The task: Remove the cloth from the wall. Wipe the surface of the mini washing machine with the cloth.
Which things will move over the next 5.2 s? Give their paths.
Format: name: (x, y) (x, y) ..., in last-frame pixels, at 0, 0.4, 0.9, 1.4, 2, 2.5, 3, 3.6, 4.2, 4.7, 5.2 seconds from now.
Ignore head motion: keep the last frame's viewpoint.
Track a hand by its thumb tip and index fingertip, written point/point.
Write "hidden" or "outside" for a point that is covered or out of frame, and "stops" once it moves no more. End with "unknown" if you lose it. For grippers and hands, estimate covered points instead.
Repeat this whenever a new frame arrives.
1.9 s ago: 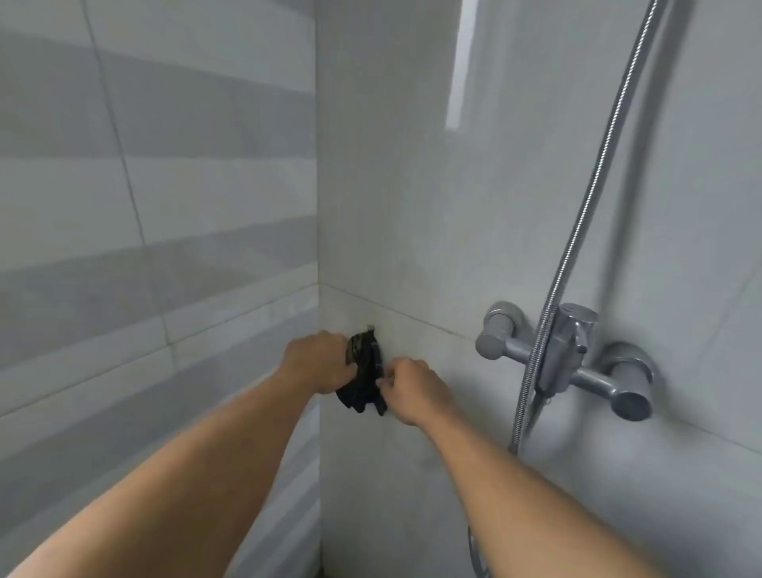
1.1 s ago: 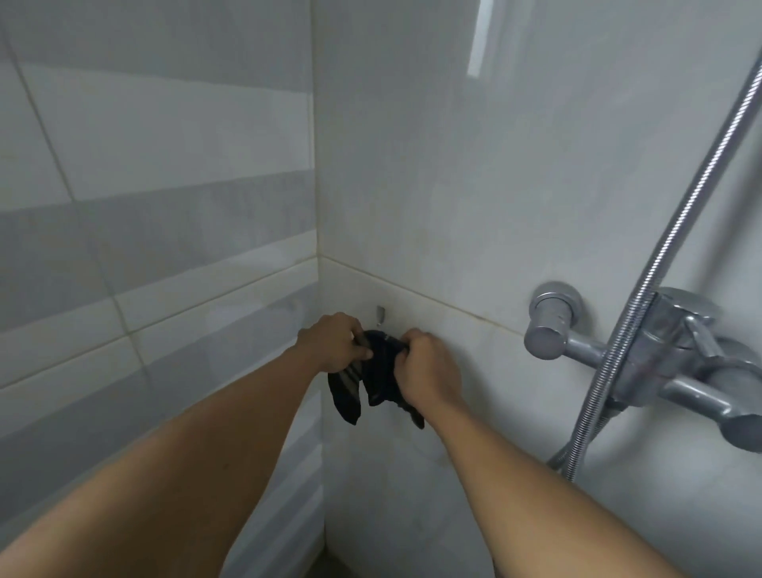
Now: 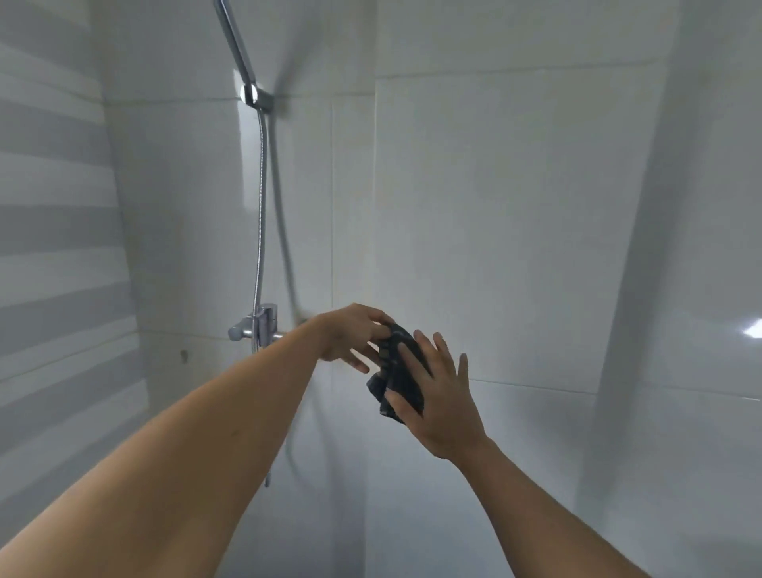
dark striped cloth: (395, 369) (498, 376) (477, 446) outside outside outside outside outside outside outside outside
left hand: (387, 336)/(397, 337) (508, 336)/(521, 349) (443, 411)/(434, 392) outside/(383, 572) outside outside outside outside stops
right hand: (392, 388)/(401, 345) (486, 398)/(501, 343) (484, 462)/(480, 418) outside outside outside outside outside outside outside outside

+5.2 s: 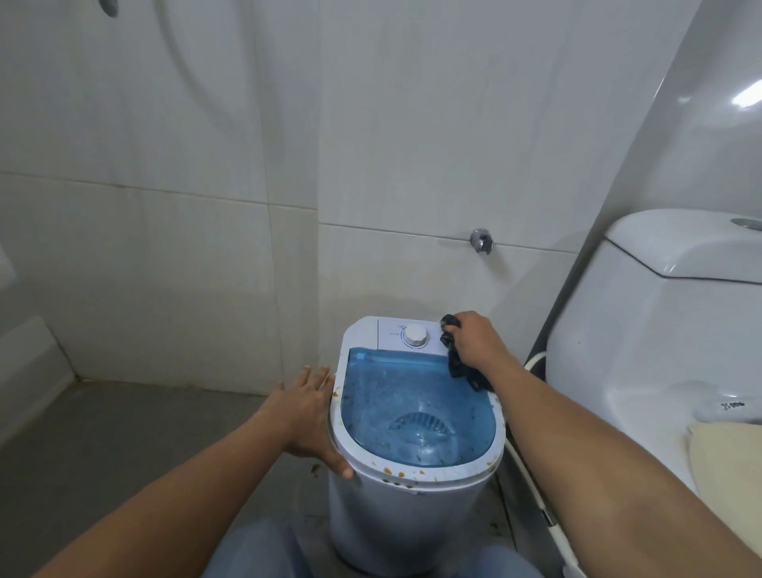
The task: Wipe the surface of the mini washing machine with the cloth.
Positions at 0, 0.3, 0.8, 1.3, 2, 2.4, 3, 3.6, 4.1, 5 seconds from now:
dark striped cloth: (456, 358) (392, 358) (437, 358) (454, 364) (482, 432) (442, 467) (417, 468) (384, 456) (349, 438) (320, 409)
left hand: (354, 473)/(340, 366) (352, 475)/(337, 370) (355, 474)/(338, 370) (356, 478)/(338, 373) (356, 480)/(337, 374) (354, 476)/(337, 372) (352, 474)/(336, 371) (344, 476)/(335, 372) (317, 474)/(332, 372) (276, 473)/(277, 363)
right hand: (450, 325)/(451, 330) (384, 338)/(383, 330) (440, 327)/(444, 328) (449, 348)/(457, 330) (481, 410)/(484, 387) (443, 456)/(447, 426) (411, 483)/(417, 439) (377, 474)/(384, 430) (342, 456)/(357, 414) (328, 364)/(329, 342)

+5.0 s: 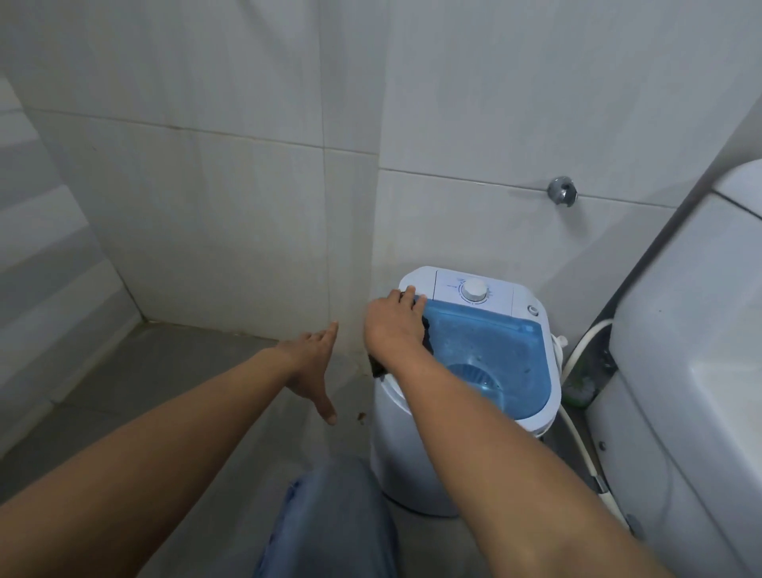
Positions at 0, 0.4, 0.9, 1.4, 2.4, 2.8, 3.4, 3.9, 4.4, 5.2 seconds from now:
dark striped cloth: (377, 364) (418, 315) (393, 358) (476, 443) (452, 321) (462, 354) (515, 373) (410, 408) (527, 422) (512, 349)
left hand: (337, 420)/(335, 316) (340, 423)/(332, 314) (346, 424)/(341, 317) (373, 423)/(381, 315) (391, 435)/(390, 337) (420, 428)/(394, 332) (418, 429)/(390, 335) (391, 438)/(387, 339) stops
right hand: (387, 320)/(387, 298) (435, 290)/(435, 270) (385, 332)/(389, 329) (435, 401)/(423, 389) (457, 327)/(457, 306) (466, 320)/(462, 311) (522, 351)/(522, 336) (408, 422)/(402, 381) (568, 450)/(524, 426) (511, 361)/(511, 340)

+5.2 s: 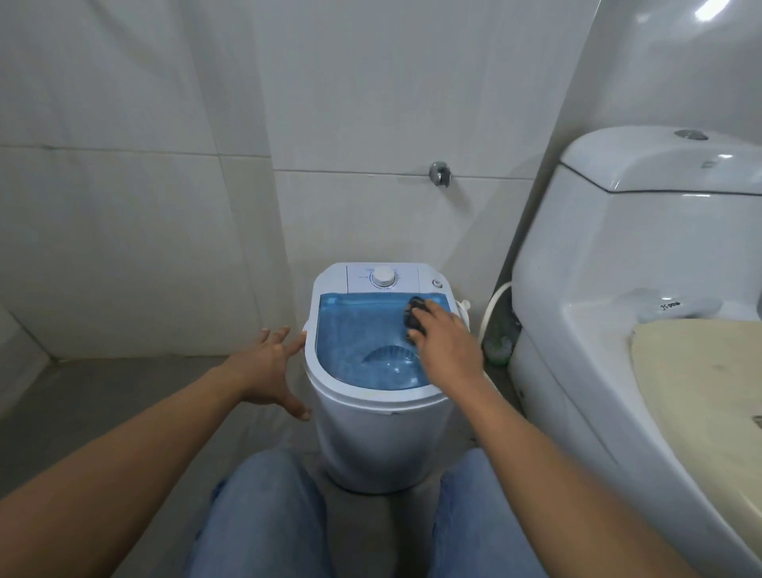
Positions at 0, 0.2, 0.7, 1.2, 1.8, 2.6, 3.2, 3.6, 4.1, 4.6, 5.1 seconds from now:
dark striped cloth: (414, 317) (469, 313) (300, 369) (311, 361) (316, 308) (355, 323) (358, 277) (326, 279) (403, 281) (362, 339) (431, 361)
left hand: (310, 419)/(308, 326) (310, 420)/(305, 326) (262, 412)/(250, 318) (245, 416)/(237, 318) (281, 408)/(270, 314) (328, 408)/(314, 323) (335, 402)/(313, 321) (335, 400)/(310, 322) (335, 400)/(314, 319) stops
right hand: (414, 327)/(413, 310) (466, 317)/(463, 306) (307, 389)/(302, 364) (289, 322)/(292, 310) (312, 305)/(318, 290) (351, 317)/(355, 302) (356, 271)/(357, 251) (326, 276)/(332, 268) (404, 273)/(409, 270) (363, 337)/(365, 311) (431, 364)/(440, 342)

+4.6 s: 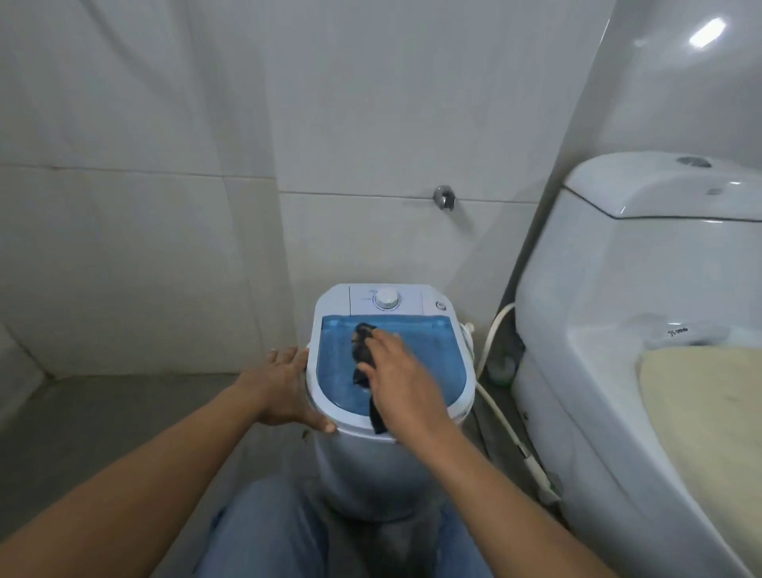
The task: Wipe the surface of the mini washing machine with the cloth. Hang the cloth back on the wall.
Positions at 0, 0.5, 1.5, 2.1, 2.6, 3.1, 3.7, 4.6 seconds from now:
dark striped cloth: (363, 364) (435, 385) (488, 328) (424, 333) (394, 299) (289, 123) hidden outside
left hand: (337, 429)/(317, 344) (341, 427)/(317, 342) (340, 423)/(315, 339) (341, 423)/(314, 341) (354, 258)/(336, 264) (286, 69)/(285, 86) unknown
right hand: (365, 362)/(367, 334) (434, 389)/(443, 365) (495, 316)/(489, 314) (419, 337)/(421, 325) (371, 285)/(382, 260) (306, 109)/(305, 112) unknown

